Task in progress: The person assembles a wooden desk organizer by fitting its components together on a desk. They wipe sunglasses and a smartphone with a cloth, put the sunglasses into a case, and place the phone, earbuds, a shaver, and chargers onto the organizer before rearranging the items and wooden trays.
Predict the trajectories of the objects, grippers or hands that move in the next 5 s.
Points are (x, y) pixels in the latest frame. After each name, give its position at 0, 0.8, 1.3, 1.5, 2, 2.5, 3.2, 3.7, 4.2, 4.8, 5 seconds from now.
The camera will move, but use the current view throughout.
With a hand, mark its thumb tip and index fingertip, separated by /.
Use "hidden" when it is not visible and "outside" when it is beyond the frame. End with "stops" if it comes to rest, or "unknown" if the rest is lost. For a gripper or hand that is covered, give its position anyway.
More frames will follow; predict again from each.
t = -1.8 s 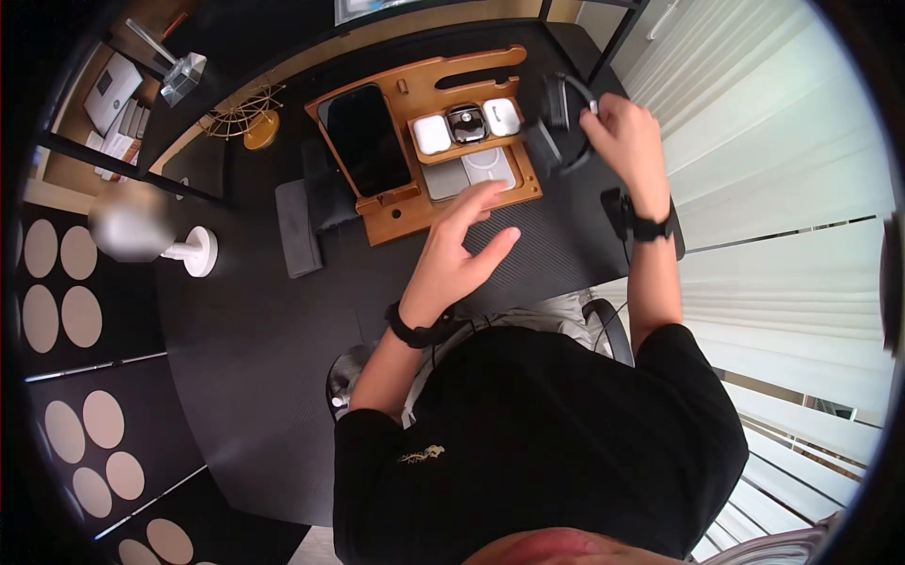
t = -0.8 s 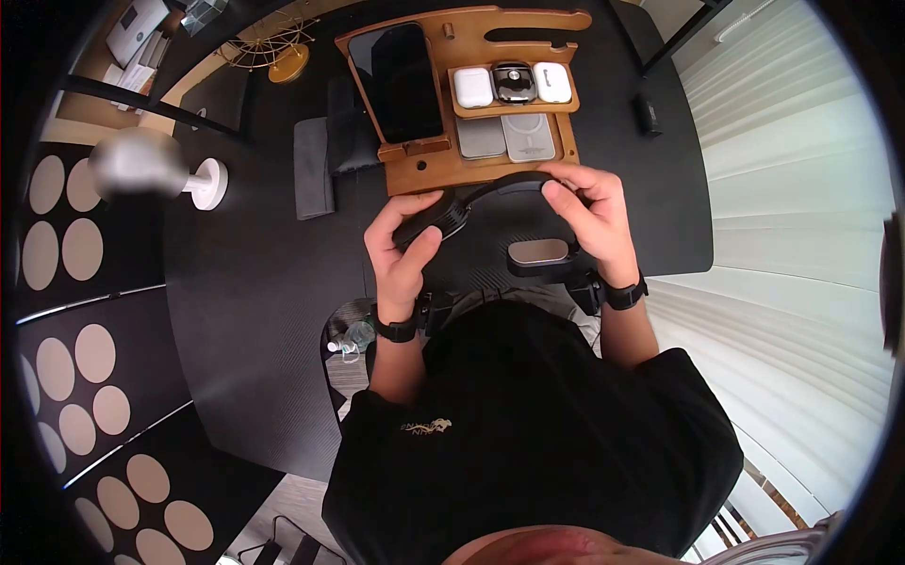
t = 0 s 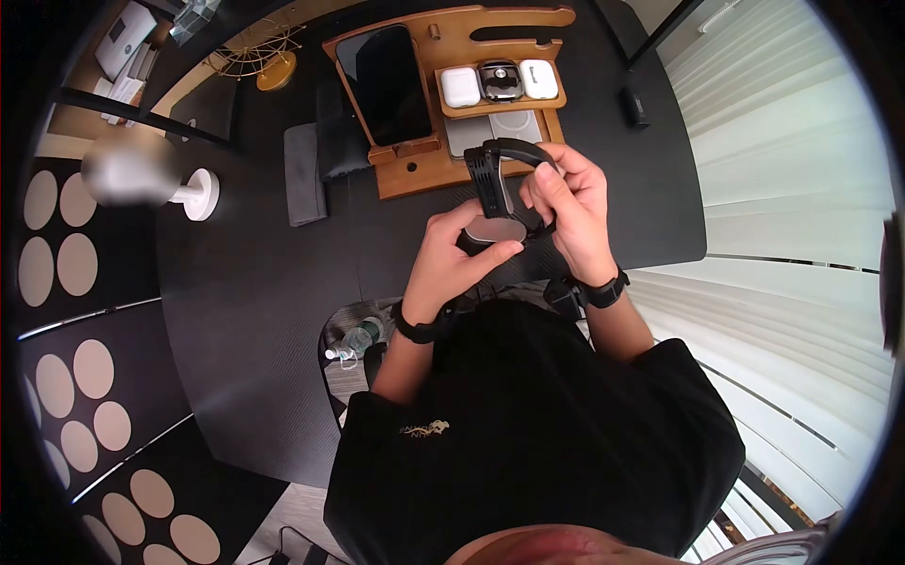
black folding headphones: (508, 195) (486, 202) (454, 200) (455, 198) (454, 178) (465, 179) stops
small dark electric shaver: (632, 109) (632, 109) (633, 105) (633, 104) (552, 117) (514, 151) (507, 151) (505, 147) (505, 149) (507, 154) (509, 159)
left hand: (514, 248)/(500, 206) (501, 231)/(481, 188) (442, 196)/(455, 188) (443, 193)/(456, 188) (450, 176)/(452, 168) (468, 174)/(462, 171) (473, 177)/(463, 170) (474, 179)/(462, 160) (472, 179)/(465, 173) stops
right hand: (539, 165)/(525, 153) (523, 172)/(496, 168) (603, 90)/(616, 82) (621, 103)/(637, 85) (554, 124)/(549, 91) (530, 135)/(502, 124) (506, 151)/(497, 136) (497, 155)/(495, 137) (496, 156)/(496, 136) (507, 145)/(492, 139) (512, 145)/(492, 147)

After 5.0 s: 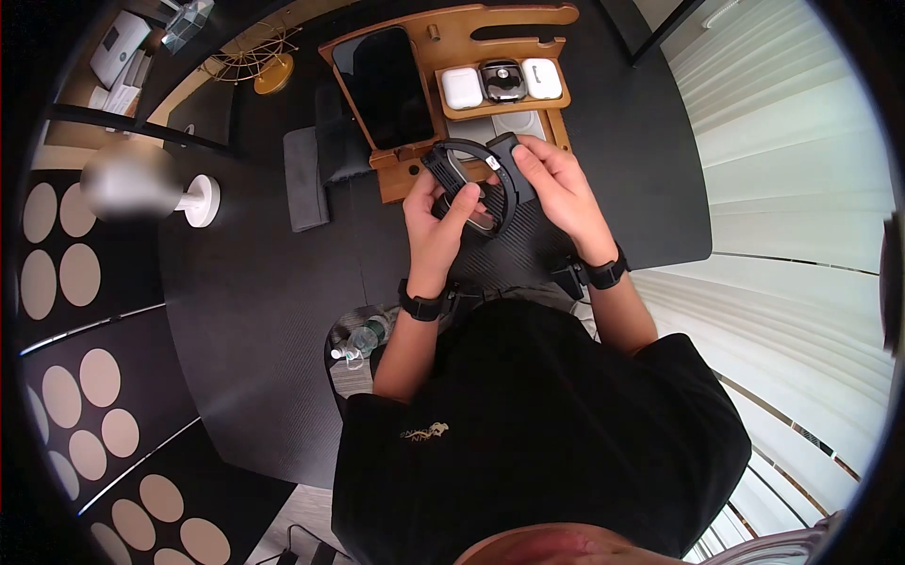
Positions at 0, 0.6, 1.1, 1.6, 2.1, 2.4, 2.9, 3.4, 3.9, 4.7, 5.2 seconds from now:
small dark electric shaver: (513, 167) (523, 163) (517, 175) (518, 175) (531, 172) (522, 175) (522, 174) (523, 169) (523, 169) (518, 167) (514, 165)
right hand: (516, 149)/(495, 150) (532, 174)/(512, 151) (527, 190)/(516, 140) (523, 195)/(510, 147) (528, 174)/(533, 179) (516, 179)/(544, 194) (518, 179)/(545, 192) (508, 173)/(514, 183) (506, 173)/(508, 183) (508, 168)/(508, 189) (500, 167)/(501, 186)

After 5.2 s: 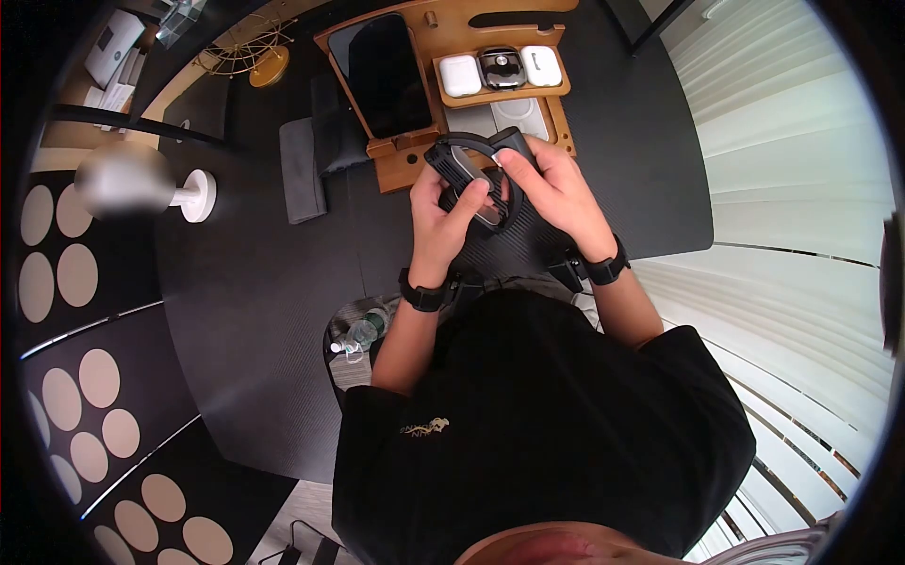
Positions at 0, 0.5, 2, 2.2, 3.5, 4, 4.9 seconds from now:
black folding headphones: (472, 181) (470, 175) (473, 176) (475, 175) (596, 108) (589, 110) (589, 110)
small dark electric shaver: (515, 151) (516, 157) (517, 157) (519, 155) (625, 102) hidden hidden
black leather glasses pouch: (337, 126) (337, 126) (337, 126) (337, 126) (337, 126) (337, 126) (268, 156)
left hand: (480, 179)/(473, 167) (470, 173)/(469, 164) (472, 173)/(471, 165) (478, 176)/(472, 161) (480, 188)/(486, 157) (327, 164)/(310, 165) (256, 190)/(259, 202)
right hand: (500, 153)/(501, 173) (532, 138)/(504, 154) (513, 157)/(500, 146) (496, 172)/(505, 131) (611, 100)/(628, 91) (617, 94)/(632, 83) (492, 197)/(485, 173)

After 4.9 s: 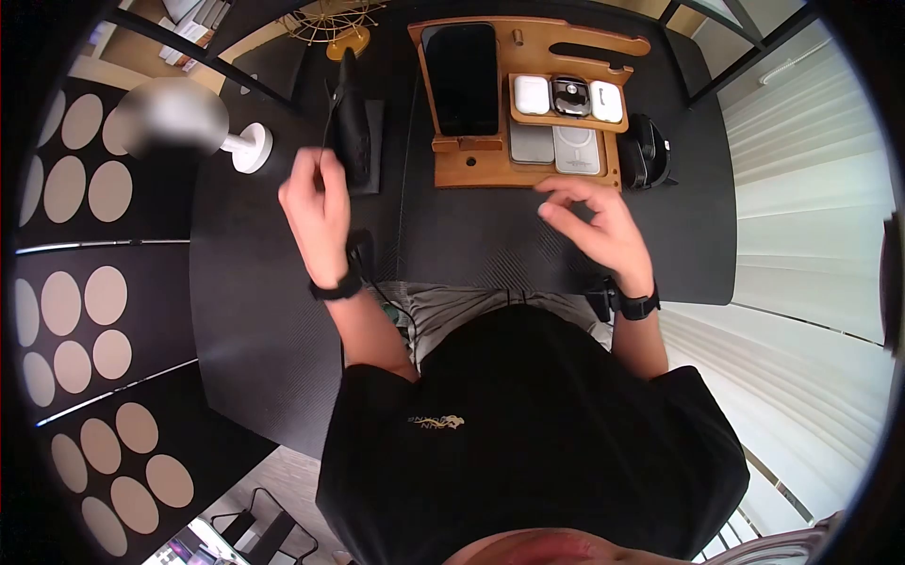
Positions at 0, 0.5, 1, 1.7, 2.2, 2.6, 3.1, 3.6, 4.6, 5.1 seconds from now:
black leather glasses pouch: (349, 124) (519, 202) (522, 208) (524, 207) (518, 209) (558, 198) (551, 201) (379, 154) (400, 122) (400, 122)
dark sunglasses: hidden hidden hidden hidden (468, 197) (330, 228) (328, 231) stops
gray folding glasses case: (368, 153) (368, 153) (368, 153) (368, 153) (368, 153) (368, 153) (368, 153) (368, 153) (368, 153) (326, 124)
left hand: (328, 152)/(328, 164) (497, 252)/(481, 230) (531, 248)/(510, 240) (501, 235)/(498, 213) (482, 222)/(469, 222) (338, 236)/(329, 247) (372, 217)/(335, 190) (388, 168)/(357, 144) (365, 160)/(339, 120) (322, 140)/(309, 126)
right hand: (544, 211)/(541, 188) (517, 188)/(498, 181) (538, 187)/(511, 188) (552, 183)/(523, 195) (537, 195)/(521, 222) (587, 175)/(559, 198) (584, 181)/(549, 178) (564, 213)/(520, 163) (599, 187)/(547, 164) (587, 190)/(538, 172)

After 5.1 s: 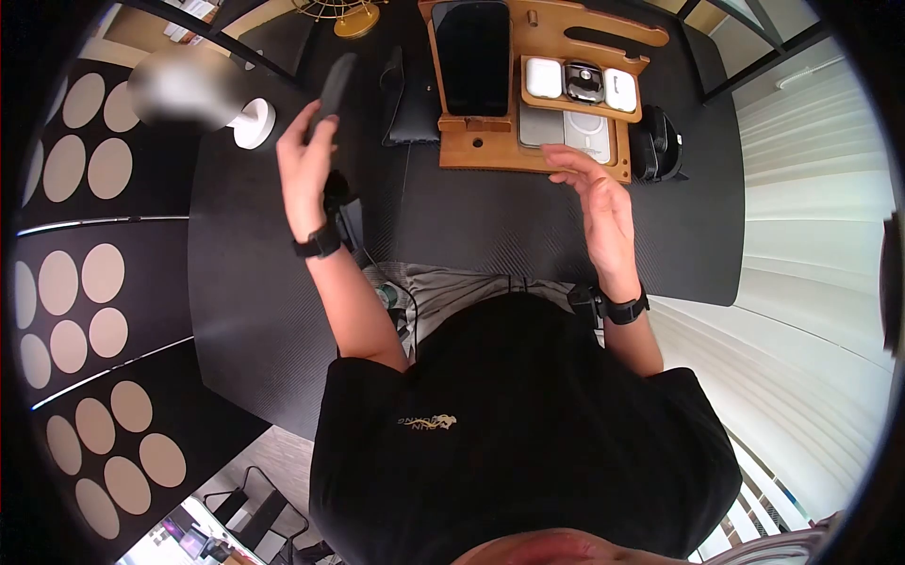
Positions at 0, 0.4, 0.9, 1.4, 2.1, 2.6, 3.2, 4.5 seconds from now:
gray folding glasses case: (334, 99) (468, 203) (493, 188) (521, 181) (522, 180) (517, 188) (512, 208) (351, 112)
beige cleaning cloth: hidden hidden (494, 180) (494, 180) (351, 178) (315, 198) stops
left hand: (330, 117)/(318, 102) (411, 252)/(423, 199) (444, 182)/(418, 127) (482, 196)/(457, 141) (330, 190)/(324, 186) (414, 190)/(416, 148) (424, 187)/(436, 149) (348, 140)/(326, 131)
right hand: (601, 179)/(552, 157) (562, 199)/(542, 150) (551, 202)/(543, 165) (602, 158)/(568, 170) (596, 162)/(566, 175) (598, 161)/(563, 172) (604, 173)/(562, 167) (599, 177)/(569, 156)

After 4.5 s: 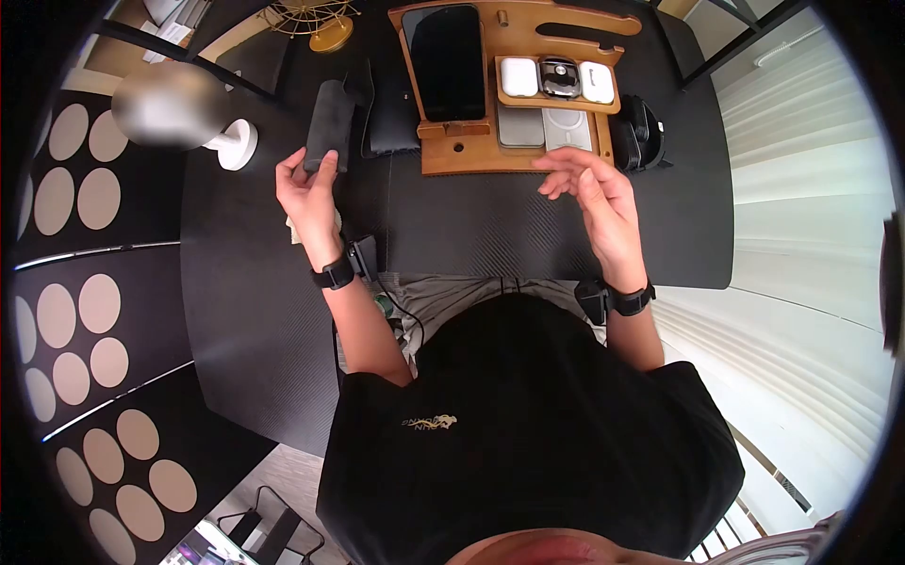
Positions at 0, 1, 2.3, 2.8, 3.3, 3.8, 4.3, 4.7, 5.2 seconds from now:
black smartphone: (445, 64) (445, 64) (390, 127) (376, 211) (375, 204) (378, 198) (371, 201) stops
wooden phone stand panel: (451, 106) (451, 106) (451, 106) (451, 106) (440, 77) (442, 92) (461, 97) (520, 175) (537, 211)
left hand: (332, 154)/(309, 148) (321, 235)/(299, 206) (390, 227)/(322, 169) (389, 259)/(362, 206) (392, 248)/(365, 204) (393, 232)/(369, 194) (408, 201)/(380, 164) (457, 210)/(443, 168) (482, 222)/(477, 189)
right hand: (581, 171)/(549, 153) (479, 79)/(480, 45) (409, 87)/(403, 74) (448, 61)/(461, 36) (449, 56)/(467, 21) (442, 57)/(456, 28) (495, 71)/(498, 65) (571, 156)/(562, 146) (588, 201)/(585, 183)

